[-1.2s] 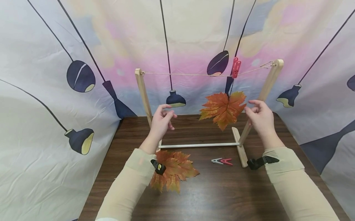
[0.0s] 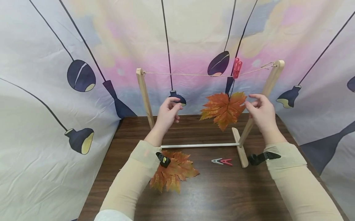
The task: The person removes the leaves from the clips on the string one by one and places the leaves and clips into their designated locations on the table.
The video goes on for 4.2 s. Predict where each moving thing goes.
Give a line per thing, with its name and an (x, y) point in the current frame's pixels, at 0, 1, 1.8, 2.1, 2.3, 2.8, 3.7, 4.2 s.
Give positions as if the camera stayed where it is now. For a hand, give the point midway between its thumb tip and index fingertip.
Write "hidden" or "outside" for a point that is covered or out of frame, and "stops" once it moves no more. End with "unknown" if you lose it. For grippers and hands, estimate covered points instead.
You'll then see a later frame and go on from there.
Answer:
left hand: (176, 102) (184, 99) (193, 95) (197, 93) (200, 92) (204, 92) (216, 91) (224, 91)
right hand: (244, 98) (244, 95) (244, 90) (243, 86) (243, 84) (237, 78) (238, 71) (236, 64)

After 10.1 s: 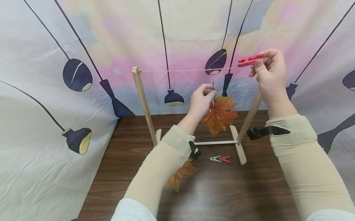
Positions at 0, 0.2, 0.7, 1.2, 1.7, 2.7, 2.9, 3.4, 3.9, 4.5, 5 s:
orange maple leaf: (220, 114) (220, 114) (218, 115) (214, 118) (211, 119) (202, 122) (201, 122) (195, 124) (191, 130) (189, 133) (185, 136)
red clothespin: (250, 61) (248, 67) (249, 73) (244, 83) (240, 92) (237, 100) (236, 101) (235, 106) (233, 111) (233, 114) (231, 116)
left hand: (212, 89) (209, 90) (205, 92) (201, 95) (197, 96) (187, 101) (185, 101) (181, 107) (177, 112) (174, 115) (170, 118)
right hand: (254, 56) (252, 63) (252, 70) (247, 81) (242, 90) (239, 98) (239, 100) (237, 105) (235, 110) (234, 114) (232, 116)

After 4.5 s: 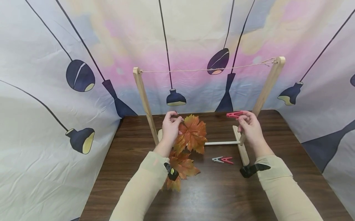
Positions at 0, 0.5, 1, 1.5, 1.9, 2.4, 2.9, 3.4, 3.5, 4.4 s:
orange maple leaf: (191, 134) (187, 136) (184, 134) (182, 136) (178, 141) (175, 147) (174, 149) (171, 151) (170, 151) (165, 152)
red clothespin: (235, 115) (233, 117) (233, 118) (233, 119) (233, 120) (231, 122) (230, 124) (231, 126) (231, 126) (233, 129)
left hand: (175, 115) (171, 118) (167, 117) (162, 118) (160, 124) (157, 128) (155, 132) (151, 134) (150, 134) (143, 137)
right hand: (236, 115) (235, 117) (234, 118) (234, 119) (235, 120) (232, 122) (231, 124) (232, 126) (232, 127) (234, 129)

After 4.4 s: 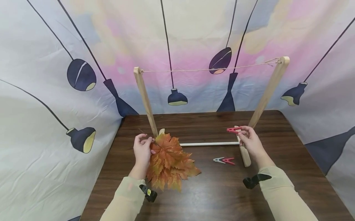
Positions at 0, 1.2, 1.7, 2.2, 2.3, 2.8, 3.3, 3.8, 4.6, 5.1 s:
orange maple leaf: (166, 152) (158, 155) (154, 156) (153, 157) (153, 158) (153, 162) (154, 164) stops
red clothespin: (235, 130) (233, 134) (232, 136) (231, 139) (231, 139) (234, 144) (235, 146) (233, 148) (234, 152) (238, 155)
left hand: (144, 137) (132, 143) (127, 145) (125, 148) (125, 149) (125, 154) (125, 156) (124, 159) stops
right hand: (236, 130) (234, 134) (233, 136) (232, 139) (231, 139) (235, 143) (236, 146) (234, 148) (235, 152) (239, 155)

